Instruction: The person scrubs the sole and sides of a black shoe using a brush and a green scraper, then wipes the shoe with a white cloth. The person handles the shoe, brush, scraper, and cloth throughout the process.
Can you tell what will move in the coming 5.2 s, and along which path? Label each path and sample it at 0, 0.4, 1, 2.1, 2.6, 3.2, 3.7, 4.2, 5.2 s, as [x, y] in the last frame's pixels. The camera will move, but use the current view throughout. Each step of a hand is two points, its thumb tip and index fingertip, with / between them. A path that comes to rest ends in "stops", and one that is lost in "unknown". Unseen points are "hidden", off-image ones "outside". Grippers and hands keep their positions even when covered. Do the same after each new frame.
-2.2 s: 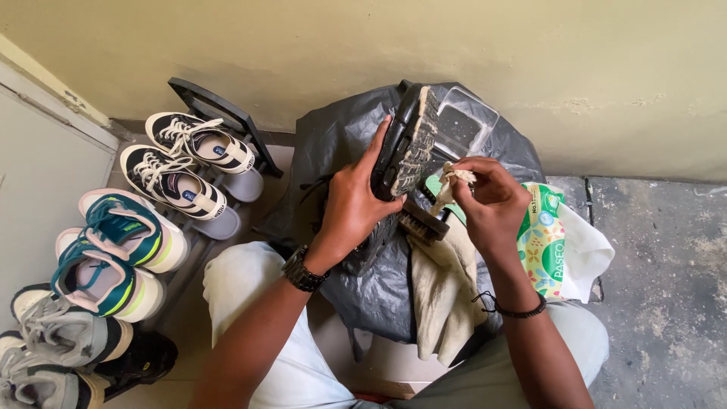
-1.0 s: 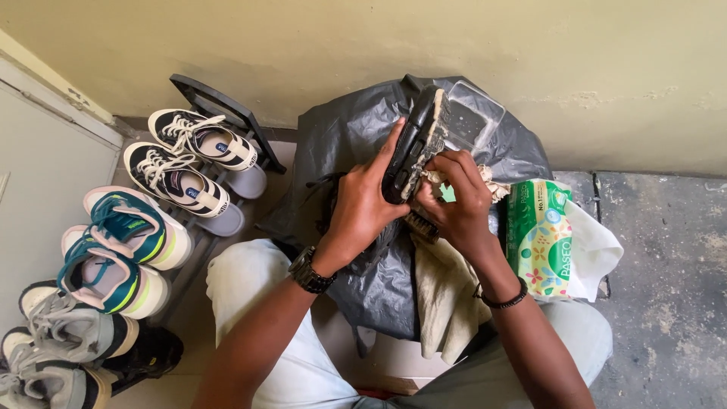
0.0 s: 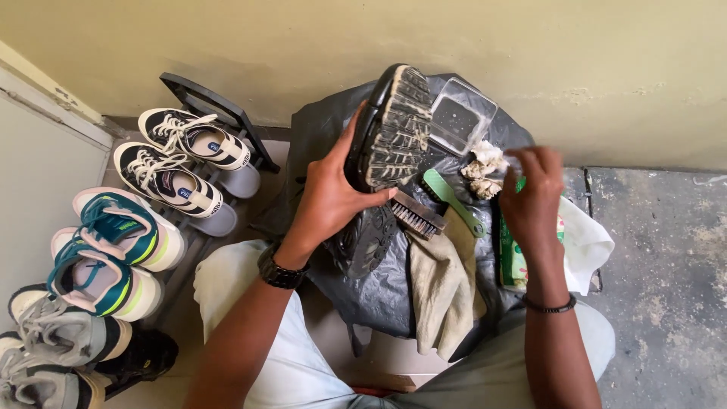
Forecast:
black shoe with dirty treaded sole: [381, 170] [383, 171] [386, 174] [387, 177] [378, 174] [379, 176] [395, 185] stops
green scrub brush: [449, 198] [448, 197] [470, 167] [494, 129] [458, 120] [492, 124] [437, 157] [462, 156] [456, 154]
left hand: [401, 187]/[367, 96] [398, 192]/[361, 102] [402, 201]/[370, 111] [410, 195]/[370, 112] [399, 185]/[358, 107] [401, 185]/[360, 109] [417, 197]/[383, 119] [418, 198]/[376, 118] [419, 201]/[385, 120]
right hand: [514, 168]/[508, 153] [454, 222]/[460, 210] [487, 187]/[486, 176] [495, 150]/[504, 140] [465, 144]/[469, 141] [513, 150]/[518, 141] [446, 177]/[453, 171] [466, 167]/[475, 166] [456, 170]/[463, 167]

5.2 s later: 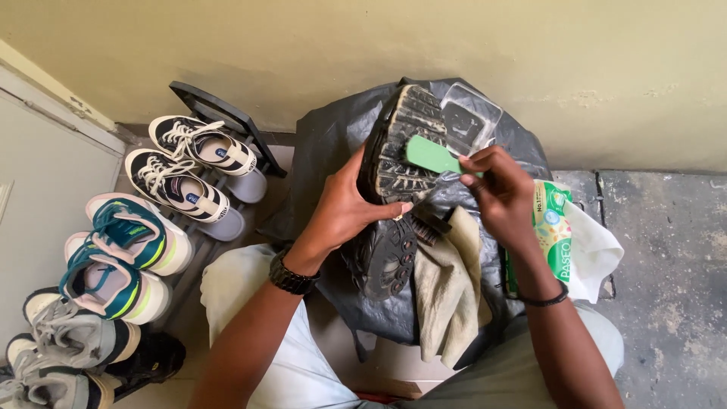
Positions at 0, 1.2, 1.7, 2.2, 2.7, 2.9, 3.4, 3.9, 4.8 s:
black shoe with dirty treaded sole: [396, 190] [407, 201] [410, 198] [418, 211] [420, 212] [415, 208] [420, 214] [419, 214] [413, 201]
green scrub brush: [444, 161] [488, 152] [489, 141] [485, 145] [492, 140] [513, 137] [494, 133] [480, 144] [489, 159]
left hand: [418, 206]/[383, 125] [427, 225]/[405, 133] [427, 229]/[415, 151] [430, 236]/[428, 159] [428, 245]/[426, 166] [419, 237]/[411, 152] [429, 246]/[425, 164] [434, 246]/[435, 167] [424, 232]/[410, 138]
right hand: [457, 173]/[463, 170] [499, 163]/[507, 160] [503, 157]/[510, 153] [499, 162]/[507, 163] [510, 160]/[518, 165] [526, 157]/[535, 156] [514, 155]/[521, 161] [496, 162]/[504, 164] [503, 169]/[514, 171]

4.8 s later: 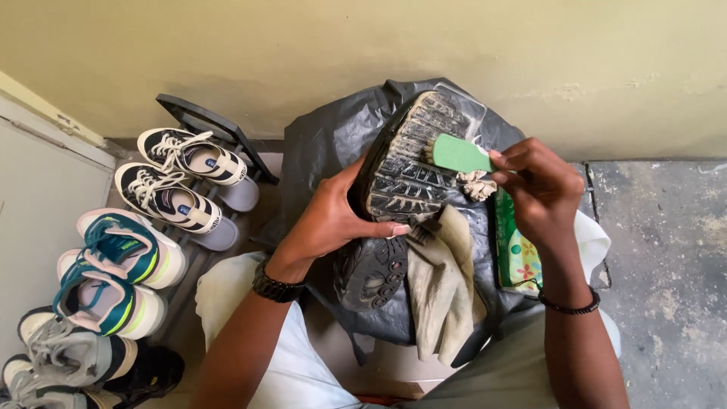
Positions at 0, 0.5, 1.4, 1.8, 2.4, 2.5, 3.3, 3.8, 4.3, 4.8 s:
black shoe with dirty treaded sole: [399, 202] [404, 203] [408, 204] [393, 189] [402, 200] [397, 196] [401, 195] [398, 197] [390, 189] [392, 191]
green scrub brush: [471, 158] [441, 160] [415, 175] [462, 169] [425, 172] [436, 171] [431, 181] [430, 189] [446, 186] [435, 186]
left hand: [410, 232]/[393, 140] [414, 233]/[403, 162] [420, 233]/[398, 169] [405, 218]/[383, 131] [424, 233]/[406, 160] [418, 227]/[399, 150] [422, 228]/[402, 149] [406, 226]/[387, 137] [397, 213]/[369, 126] [402, 210]/[370, 128]
right hand: [486, 167]/[496, 169] [462, 171]/[467, 177] [436, 179]/[440, 190] [481, 173]/[485, 183] [452, 177]/[451, 185] [458, 175]/[459, 186] [456, 182]/[455, 194] [453, 188]/[451, 198] [464, 189]/[466, 193] [449, 192]/[452, 191]

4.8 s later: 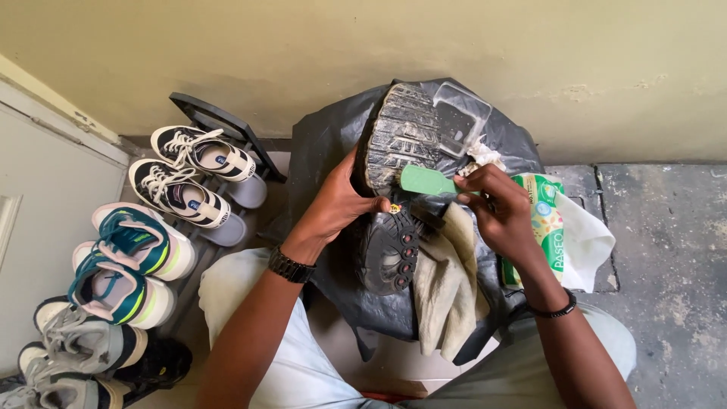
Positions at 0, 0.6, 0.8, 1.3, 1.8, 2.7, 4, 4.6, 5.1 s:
black shoe with dirty treaded sole: [396, 189] [391, 192] [389, 189] [387, 180] [386, 166] [444, 148] [397, 137] [382, 128] [424, 152]
green scrub brush: [438, 184] [429, 197] [448, 192] [463, 165] [454, 165] [485, 160] [450, 178] [467, 175] [434, 188]
left hand: [405, 206]/[376, 127] [373, 167]/[379, 177] [367, 161]/[376, 168] [343, 152]/[352, 145] [324, 148]/[346, 133] [391, 171]/[402, 168] [341, 135]/[370, 133] [342, 133]/[371, 137] [374, 157]/[388, 170]
right hand: [452, 190]/[455, 189] [445, 203]/[449, 201] [465, 204]/[464, 190] [434, 198]/[427, 184] [423, 201]/[422, 182] [455, 210]/[451, 190] [468, 189]/[483, 181] [487, 185]/[505, 186] [452, 194]/[470, 199]

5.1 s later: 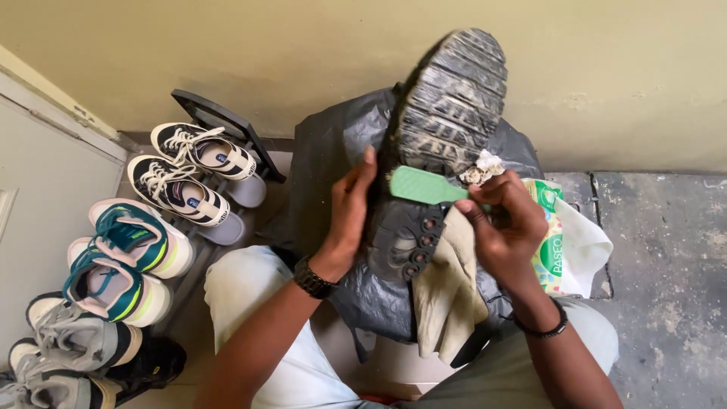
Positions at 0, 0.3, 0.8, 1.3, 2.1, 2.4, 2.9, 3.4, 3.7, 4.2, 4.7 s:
black shoe with dirty treaded sole: [429, 155] [431, 152] [441, 165] [443, 170] [418, 141] [426, 151] [416, 146] [412, 146] [414, 146] [412, 143] [406, 143]
green scrub brush: [438, 190] [446, 188] [436, 187] [426, 188] [446, 190] [438, 198] [442, 194] [458, 186] [459, 184] [449, 188] [464, 178]
left hand: [380, 158]/[392, 172] [388, 153]/[401, 167] [400, 159]/[411, 186] [396, 165]/[407, 189] [365, 145]/[376, 177] [370, 152]/[373, 186] [359, 150]/[364, 180] [356, 155]/[366, 161] [359, 153]/[369, 156] [358, 153]/[364, 155] [355, 154]/[362, 156]
right hand: [456, 196]/[474, 201] [460, 198]/[475, 203] [461, 194]/[472, 205] [446, 196]/[459, 205] [463, 201]/[478, 203] [453, 206]/[470, 209] [462, 201]/[476, 205] [480, 188]/[493, 198] [483, 188]/[496, 202] [476, 193]/[481, 205] [490, 186]/[504, 199]

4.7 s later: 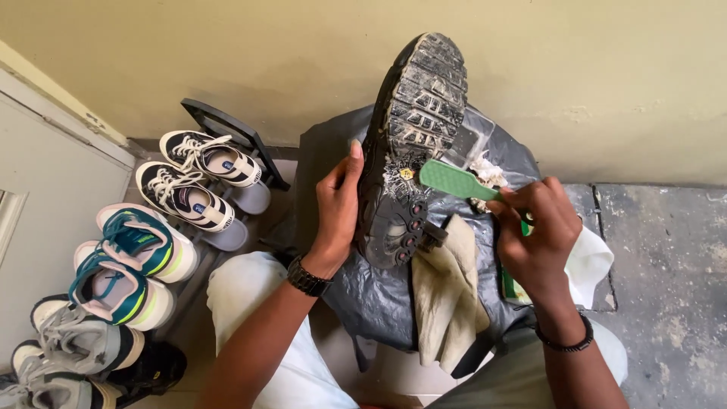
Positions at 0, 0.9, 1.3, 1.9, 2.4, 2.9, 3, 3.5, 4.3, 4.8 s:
black shoe with dirty treaded sole: [409, 151] [406, 150] [417, 158] [387, 135] [386, 136] [380, 129] [383, 128] [395, 134] [383, 137] [386, 138]
green scrub brush: [466, 185] [468, 182] [419, 214] [414, 227] [420, 220] [502, 136] [500, 131] [466, 144] [492, 152] [427, 214]
left hand: [359, 160]/[366, 163] [355, 155]/[360, 155] [366, 161]/[378, 180] [336, 137]/[342, 139] [334, 150]/[341, 149] [340, 151]/[344, 148] [343, 150]/[348, 147] [338, 146]/[342, 142] [333, 136]/[342, 136] [338, 135]/[345, 140]
right hand: [491, 194]/[505, 206] [495, 192]/[505, 200] [437, 223]/[452, 224] [434, 228]/[448, 235] [441, 219]/[453, 225] [520, 161]/[530, 166] [506, 149]/[522, 152] [468, 157]/[477, 154] [517, 154]/[514, 169] [450, 224]/[456, 212]

